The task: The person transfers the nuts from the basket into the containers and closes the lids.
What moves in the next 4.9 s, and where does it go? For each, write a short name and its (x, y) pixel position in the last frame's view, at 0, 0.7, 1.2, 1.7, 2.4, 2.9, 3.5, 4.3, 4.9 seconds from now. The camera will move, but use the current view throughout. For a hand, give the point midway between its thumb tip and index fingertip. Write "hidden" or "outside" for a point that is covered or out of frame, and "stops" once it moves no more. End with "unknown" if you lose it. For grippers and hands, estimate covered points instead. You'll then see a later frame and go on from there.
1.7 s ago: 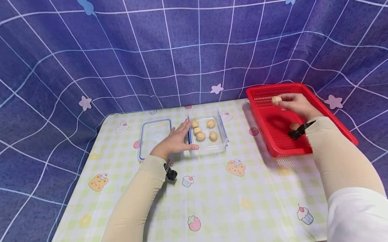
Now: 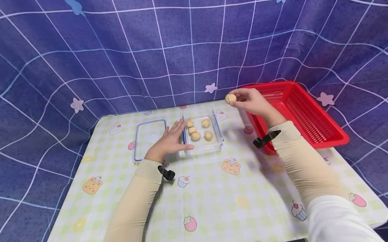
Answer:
tan walnut: (230, 99) (212, 105) (207, 110) (204, 115) (204, 119) (203, 121) (200, 126) stops
right hand: (226, 100) (208, 106) (203, 110) (200, 114) (199, 118) (198, 120) (199, 117) (217, 97) (256, 87)

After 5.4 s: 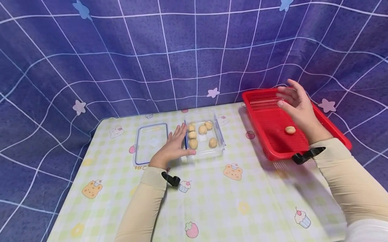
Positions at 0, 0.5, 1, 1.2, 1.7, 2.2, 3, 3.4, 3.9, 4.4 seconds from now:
tan walnut: (290, 130) (290, 130) (290, 130) (290, 130) (290, 130) (290, 130) (290, 131) (290, 130) (283, 122) (275, 115)
right hand: (279, 92) (292, 100) (292, 112) (291, 115) (291, 124) (288, 127) (286, 132) (286, 131) (280, 124) (271, 117)

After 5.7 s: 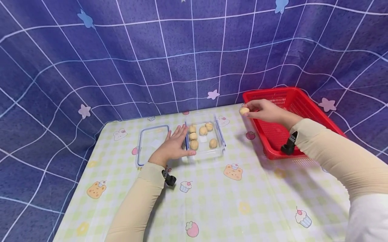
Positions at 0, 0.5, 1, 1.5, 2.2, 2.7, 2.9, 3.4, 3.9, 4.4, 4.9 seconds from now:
tan walnut: (244, 111) (230, 112) (219, 113) (213, 113) (205, 136) stops
clear plastic container with blue clips: (204, 138) (204, 138) (204, 138) (204, 138) (204, 138) (204, 138) (204, 138) (205, 136) (204, 135) (203, 132) (203, 129)
right hand: (240, 112) (226, 114) (217, 115) (211, 115) (208, 108) (217, 106) (217, 113) (212, 131) (209, 135) unknown

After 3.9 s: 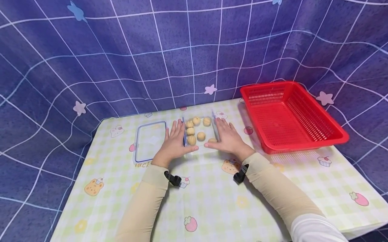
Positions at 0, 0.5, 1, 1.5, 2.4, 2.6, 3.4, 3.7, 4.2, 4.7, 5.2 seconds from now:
left hand: (187, 134) (187, 129) (187, 127) (178, 125) (134, 125) (125, 127) (116, 132) (113, 133) (110, 134) (107, 133) (113, 137)

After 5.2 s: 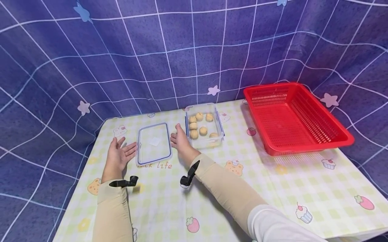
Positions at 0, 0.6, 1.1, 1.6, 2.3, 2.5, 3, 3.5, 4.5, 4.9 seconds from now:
clear lid with blue rim: (154, 143) (152, 145) (148, 144) (150, 138) (170, 127) (176, 125) (184, 121) (191, 118) (196, 107) (194, 105)
left hand: (116, 137) (126, 145) (124, 143) (125, 137) (143, 126) (150, 124) (160, 119) (165, 115) (175, 108) (173, 105)
right hand: (172, 125) (166, 136) (163, 135) (165, 128) (184, 118) (189, 117) (198, 114) (204, 111) (213, 99) (220, 91)

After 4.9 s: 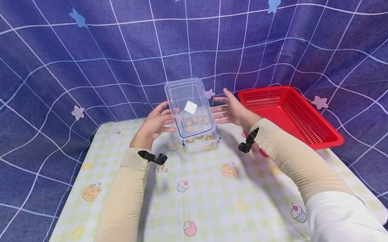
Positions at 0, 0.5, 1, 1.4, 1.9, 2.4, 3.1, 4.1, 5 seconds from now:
clear lid with blue rim: (190, 108) (187, 104) (187, 101) (187, 103) (189, 104) (190, 106) (191, 107) (198, 111) (197, 116)
right hand: (214, 94) (217, 95) (213, 96) (210, 97) (209, 98) (208, 100) (209, 101) (206, 110) (208, 104)

